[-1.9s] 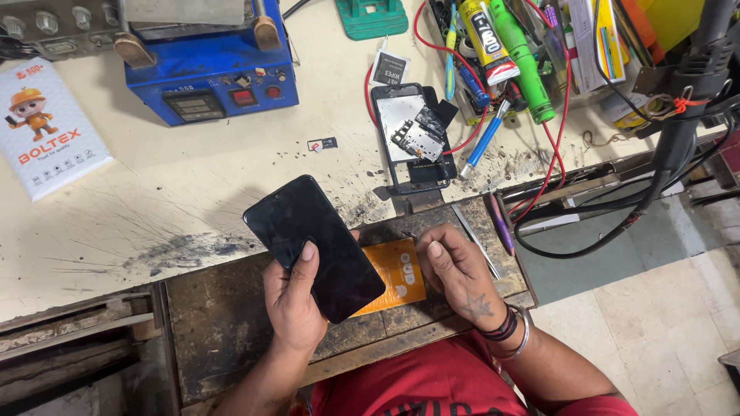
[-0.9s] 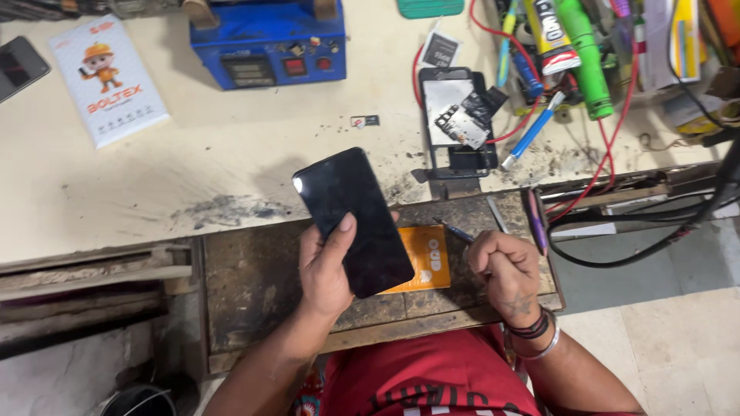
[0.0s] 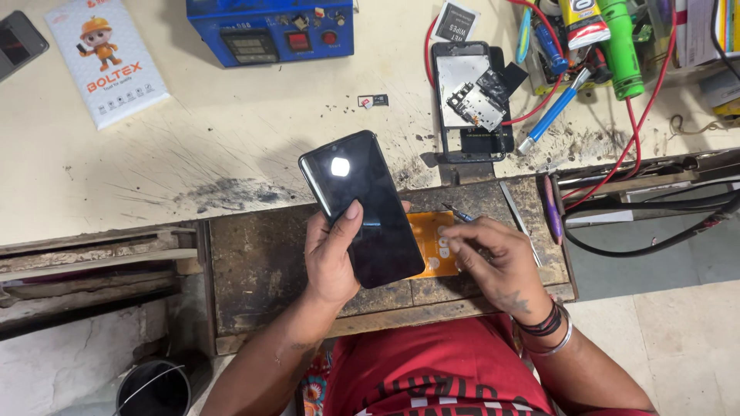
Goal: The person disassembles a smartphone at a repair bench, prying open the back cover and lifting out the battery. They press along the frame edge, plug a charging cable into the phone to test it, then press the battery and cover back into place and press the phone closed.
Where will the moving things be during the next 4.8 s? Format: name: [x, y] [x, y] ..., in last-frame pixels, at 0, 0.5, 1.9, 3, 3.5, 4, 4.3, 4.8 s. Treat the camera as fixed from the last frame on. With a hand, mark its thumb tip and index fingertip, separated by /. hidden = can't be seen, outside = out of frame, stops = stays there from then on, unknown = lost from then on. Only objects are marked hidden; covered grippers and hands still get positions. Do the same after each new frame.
black smartphone with open back: [362, 209] [361, 209] [360, 208] [361, 226] [387, 240] [397, 246] [403, 251] [400, 255]
left hand: [353, 207]/[383, 195] [353, 209]/[383, 198] [344, 212]/[379, 197] [377, 227]/[384, 164] [396, 245]/[402, 185] [407, 253]/[414, 209] [415, 260]/[425, 211] [409, 261]/[425, 212]
right hand: [455, 245]/[447, 234] [497, 250]/[486, 264] [475, 256]/[467, 273] [446, 270]/[422, 255] [448, 237]/[446, 225] [427, 227]/[422, 211] [430, 230]/[438, 216] [437, 240]/[433, 230]

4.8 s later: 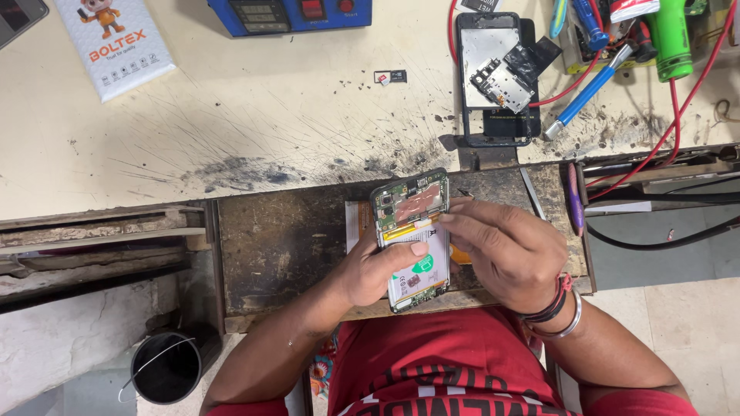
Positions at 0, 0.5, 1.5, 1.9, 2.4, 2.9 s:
black smartphone with open back: [412, 240] [412, 238] [408, 234] [391, 226] [414, 242] [429, 286]
white charging cable: hidden hidden hidden hidden [197, 231] [256, 241]
left hand: [420, 247]/[439, 197] [421, 243]/[439, 189] [415, 238]/[445, 176] [397, 225]/[429, 164] [416, 253]/[464, 194] [421, 313]/[484, 280]
right hand: [451, 226]/[447, 216] [460, 230]/[440, 204] [475, 222]/[458, 195] [488, 192]/[480, 187] [467, 147]/[463, 132] [307, 163]/[290, 131]

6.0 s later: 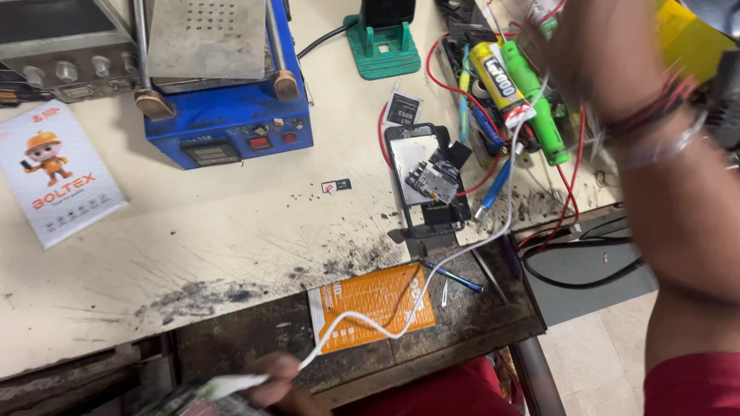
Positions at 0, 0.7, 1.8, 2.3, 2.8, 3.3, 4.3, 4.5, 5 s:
black smartphone with open back: [202, 402] [325, 361] [294, 344] [293, 345] [292, 348] [290, 348] [297, 342] [327, 323] [362, 293]
white charging cable: [491, 237] [548, 221] [532, 259] [530, 257] [529, 256] [527, 256] [527, 258] [533, 253] [539, 237]
left hand: [245, 412]/[287, 323] [315, 377]/[340, 285] [277, 354]/[282, 285] [274, 352]/[279, 287] [277, 361]/[277, 291] [280, 363]/[274, 292] [313, 347]/[282, 282] [391, 339]/[313, 279] [336, 288]/[337, 286]
right hand: [540, 27]/outside [464, 320]/[440, 289] [402, 373]/[401, 351] [405, 367]/[406, 352] [402, 358]/[404, 349] [400, 363]/[404, 351] [392, 381]/[387, 338] [390, 354]/[378, 320] [399, 325]/[394, 318]

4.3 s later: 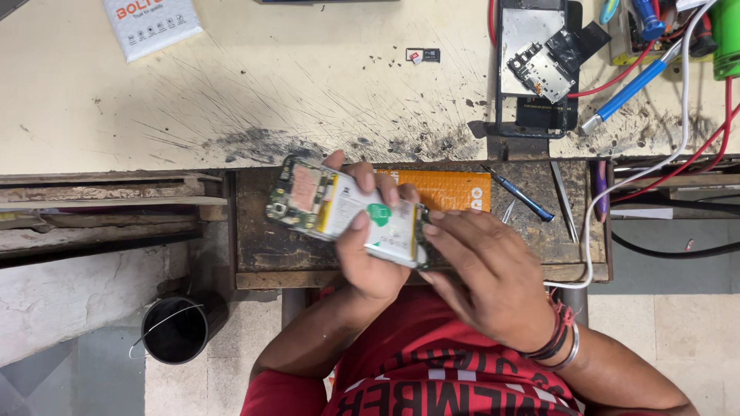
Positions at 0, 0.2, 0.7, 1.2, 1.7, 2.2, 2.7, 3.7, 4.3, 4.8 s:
black smartphone with open back: [347, 213] [378, 205] [417, 191] [413, 198] [418, 194] [419, 190] [419, 191] [419, 189] stops
white charging cable: [634, 178] [640, 178] [648, 168] stops
left hand: [362, 218]/[342, 154] [441, 232]/[374, 156] [393, 177]/[394, 175] [387, 186]/[389, 175] [381, 177]/[393, 166] [357, 170]/[371, 194] [359, 171]/[371, 197] [356, 163]/[379, 176] [357, 165]/[380, 172] [357, 164]/[380, 169]
right hand: [430, 274]/[437, 230] [432, 253]/[430, 215] [446, 233]/[442, 226] [445, 236]/[437, 228] [449, 229]/[438, 222] [448, 224]/[436, 216] [447, 223]/[434, 215] [444, 217]/[429, 209] stops

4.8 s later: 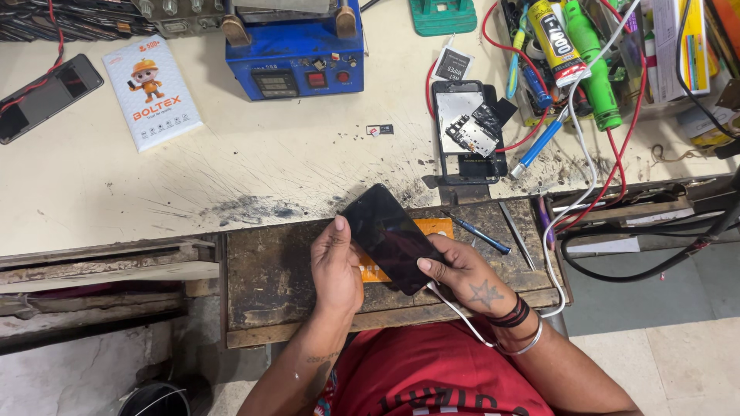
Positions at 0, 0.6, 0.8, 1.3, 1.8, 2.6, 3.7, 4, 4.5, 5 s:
left hand: [338, 223]/[359, 225] [341, 223]/[359, 227] [342, 224]/[360, 230] [341, 224]/[361, 227] [377, 232]/[380, 219] [384, 237]/[380, 215] [372, 232]/[373, 216] [367, 229]/[364, 218] [366, 231]/[356, 211] [367, 229]/[357, 209]

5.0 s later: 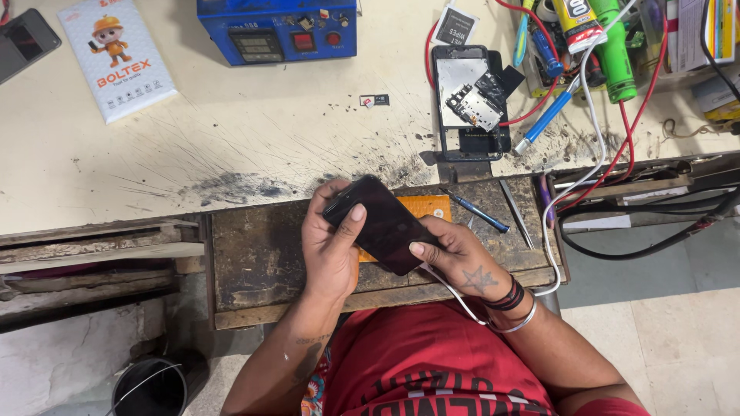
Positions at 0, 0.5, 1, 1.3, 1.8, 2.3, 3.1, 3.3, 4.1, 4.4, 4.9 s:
black smartphone with open back: [380, 224] [384, 226] [384, 234] [389, 237] [402, 238] [403, 236] [400, 241] [399, 239] [399, 235] [404, 240] [413, 255]
left hand: [359, 208]/[349, 187] [375, 217]/[367, 197] [375, 220]/[354, 196] [379, 220]/[353, 197] [385, 218]/[362, 194] [385, 213]/[368, 185] [384, 218]/[389, 218] [382, 217]/[386, 215] [389, 226]/[394, 230] [392, 239]/[399, 232] [325, 248]/[402, 212]
right hand: [412, 248]/[405, 244] [418, 251]/[409, 243] [421, 258]/[411, 249] [423, 259]/[414, 253] [439, 258]/[429, 249] [432, 267]/[431, 251] [432, 271]/[424, 256] [430, 268]/[420, 254] [432, 264]/[420, 249] [436, 267]/[426, 250] [444, 268]/[444, 250]

